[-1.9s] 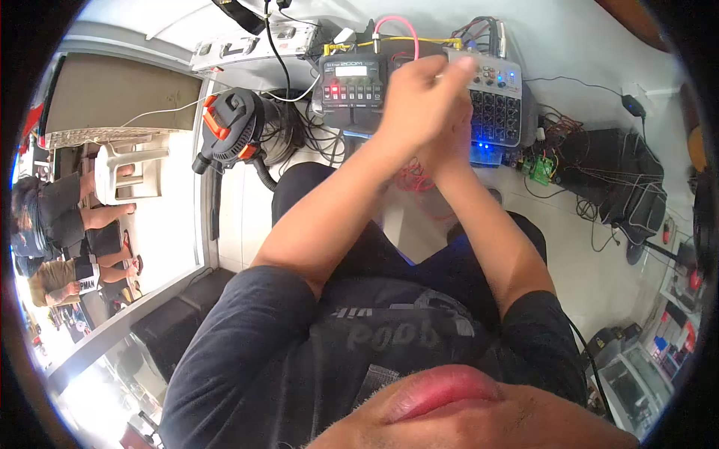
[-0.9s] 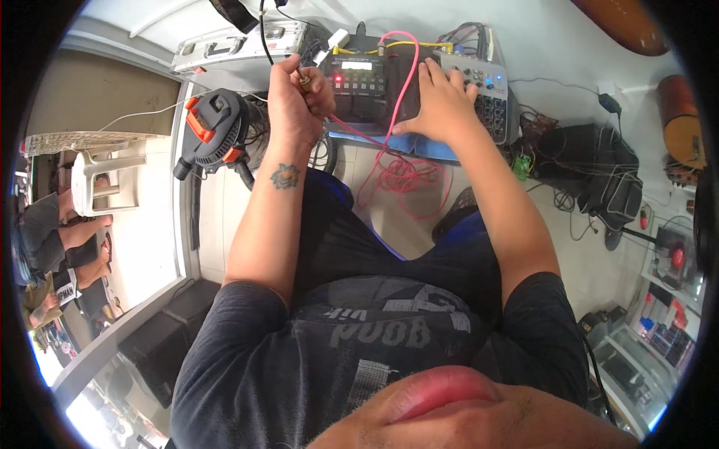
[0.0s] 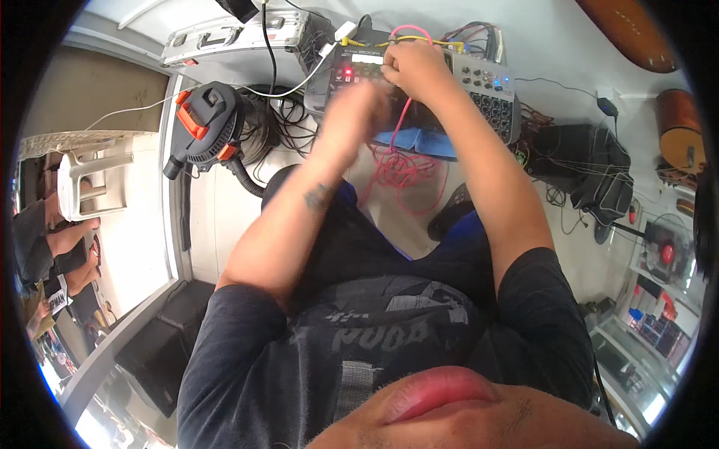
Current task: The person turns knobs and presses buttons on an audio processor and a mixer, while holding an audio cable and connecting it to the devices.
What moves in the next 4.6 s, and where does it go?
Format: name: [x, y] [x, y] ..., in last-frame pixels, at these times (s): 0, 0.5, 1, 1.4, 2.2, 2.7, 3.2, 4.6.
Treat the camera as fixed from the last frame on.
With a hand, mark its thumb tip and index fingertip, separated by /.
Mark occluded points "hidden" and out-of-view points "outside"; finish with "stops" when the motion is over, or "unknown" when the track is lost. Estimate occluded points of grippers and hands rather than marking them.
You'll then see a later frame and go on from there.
left hand: [378, 84]/[385, 109] [469, 217]/[435, 214] [463, 217]/[436, 213] [461, 223]/[434, 216] [461, 229]/[436, 216] [463, 227]/[437, 214] [469, 218]/[443, 210] [467, 218]/[435, 210]
right hand: [387, 66]/[393, 61] [383, 69]/[392, 64] [374, 64]/[379, 57] [359, 68]/[364, 58] [348, 68]/[352, 55] [356, 62]/[362, 55] [356, 62]/[351, 55] [415, 53]/[399, 48]

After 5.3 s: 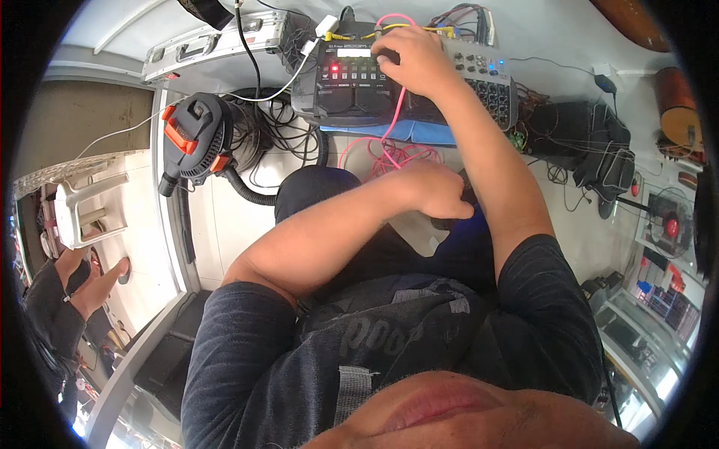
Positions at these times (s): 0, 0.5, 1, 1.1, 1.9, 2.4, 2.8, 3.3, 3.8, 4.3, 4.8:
pink audio cable: [389, 154] [388, 153] [390, 153] [389, 153] [390, 152] [394, 151] [385, 151] [386, 150] [388, 149] [388, 147] [466, 195]
left hand: [465, 209]/[436, 204] [470, 216]/[434, 204] [464, 209]/[438, 203] [465, 210]/[437, 202] [467, 205]/[441, 201] [470, 210]/[446, 205] [467, 210]/[442, 202] [466, 208]/[443, 200] [467, 208]/[441, 201] [468, 203]/[443, 198] [207, 109]/[315, 146]
right hand: [385, 57]/[377, 50] [375, 61]/[381, 55] [373, 59]/[378, 51] [373, 62]/[380, 55] [399, 45]/[401, 33] [419, 101]/[432, 38] [418, 115]/[427, 39] [413, 118]/[430, 43] [416, 110]/[429, 39] [425, 87]/[444, 77] [410, 82]/[402, 96]

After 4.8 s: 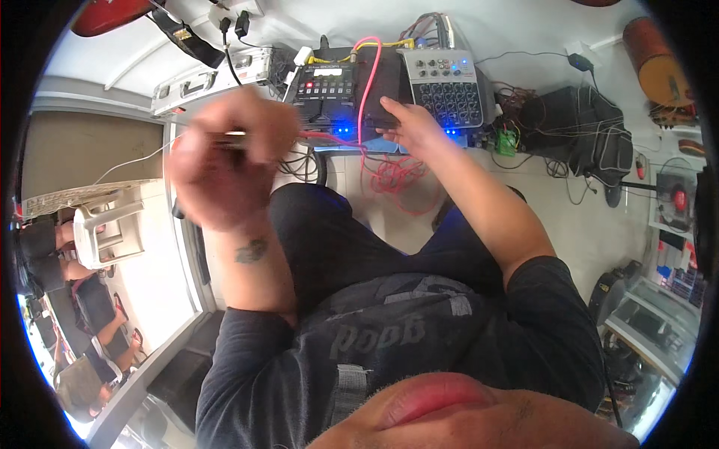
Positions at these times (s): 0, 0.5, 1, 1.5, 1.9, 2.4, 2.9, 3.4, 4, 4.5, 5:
black Zoom multi-effects pedal: [347, 86] [343, 88] [336, 87] [365, 97] [394, 102] [406, 107] [401, 108] [401, 108] [390, 115] [392, 110] [399, 104]
pink audio cable: [382, 168] [410, 182] [412, 183] [416, 178] [417, 171] [397, 156] [389, 146] [382, 146] [374, 149] stops
left hand: [183, 131]/[260, 150] [175, 126]/[239, 153] [186, 118]/[246, 148] [212, 98]/[269, 137] [316, 89]/[318, 112] [349, 127]/[340, 110] [340, 137]/[329, 114] [343, 135]/[328, 113] [328, 93]/[329, 116] [326, 103]/[329, 114] [308, 94]/[329, 105]
right hand: [379, 96]/[377, 110] [383, 97]/[378, 100] [376, 91]/[370, 94] [415, 100]/[406, 93] [450, 117]/[436, 96] [459, 136]/[452, 95] [457, 149]/[455, 104] [456, 155]/[451, 110] [452, 163]/[445, 112] [452, 159]/[454, 114] [453, 151]/[454, 113]

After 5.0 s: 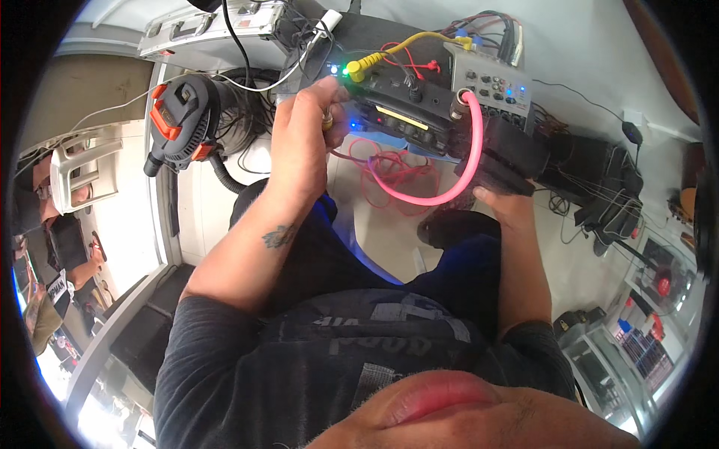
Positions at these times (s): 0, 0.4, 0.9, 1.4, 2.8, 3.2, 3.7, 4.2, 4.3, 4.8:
black Zoom multi-effects pedal: [436, 123] [436, 122] [422, 128] [425, 130] [425, 121] [428, 119] [411, 127] [408, 127] [403, 130] [356, 100]
pink audio cable: [386, 169] [391, 167] [400, 162] [403, 165] [398, 169] [396, 168] [390, 186] [409, 193] [416, 197] [386, 179]
left hand: [321, 79]/[345, 96] [320, 79]/[346, 93] [304, 71]/[334, 91] [306, 68]/[332, 88] [317, 73]/[343, 86] [316, 69]/[344, 90] [338, 64]/[332, 75] [338, 64]/[312, 82] [336, 63]/[309, 82] [305, 10]/[274, 29]
right hand: [474, 189]/[490, 143] [475, 186]/[494, 142] [467, 197]/[481, 144] [467, 197]/[482, 149] [464, 193]/[484, 137] [469, 191]/[485, 132] [469, 191]/[476, 131] [464, 185]/[473, 132] [458, 178]/[466, 132] [418, 116]/[405, 105]

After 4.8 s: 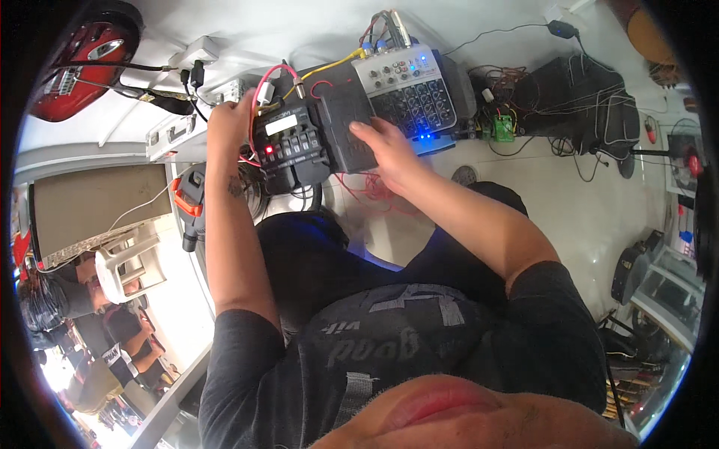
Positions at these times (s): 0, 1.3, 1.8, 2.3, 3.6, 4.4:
black Zoom multi-effects pedal: [312, 135] [323, 115] stops
pink audio cable: [367, 186] [305, 154] [301, 145] [299, 142] [306, 153] [308, 152]
left hand: [250, 89]/[239, 109] [451, 236]/[448, 221] stops
right hand: [351, 123]/[347, 121] [305, 150]/[310, 165] [297, 140]/[296, 159] [296, 141]/[296, 158] [321, 125]/[302, 156] [305, 145]/[302, 169]

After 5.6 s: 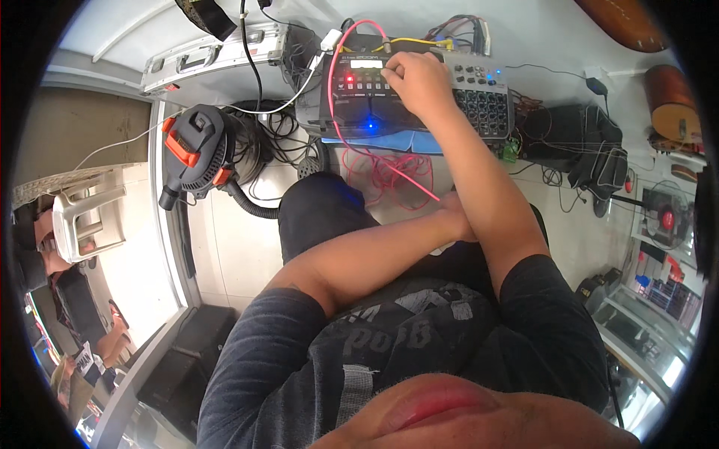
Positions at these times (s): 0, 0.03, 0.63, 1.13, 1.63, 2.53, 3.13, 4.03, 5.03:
right hand: [385, 71]/[392, 69] [384, 71]/[391, 68] [386, 70]/[391, 65] [399, 67]/[397, 60] [396, 71]/[389, 62] [396, 73]/[391, 64] [393, 79]/[388, 68] stops

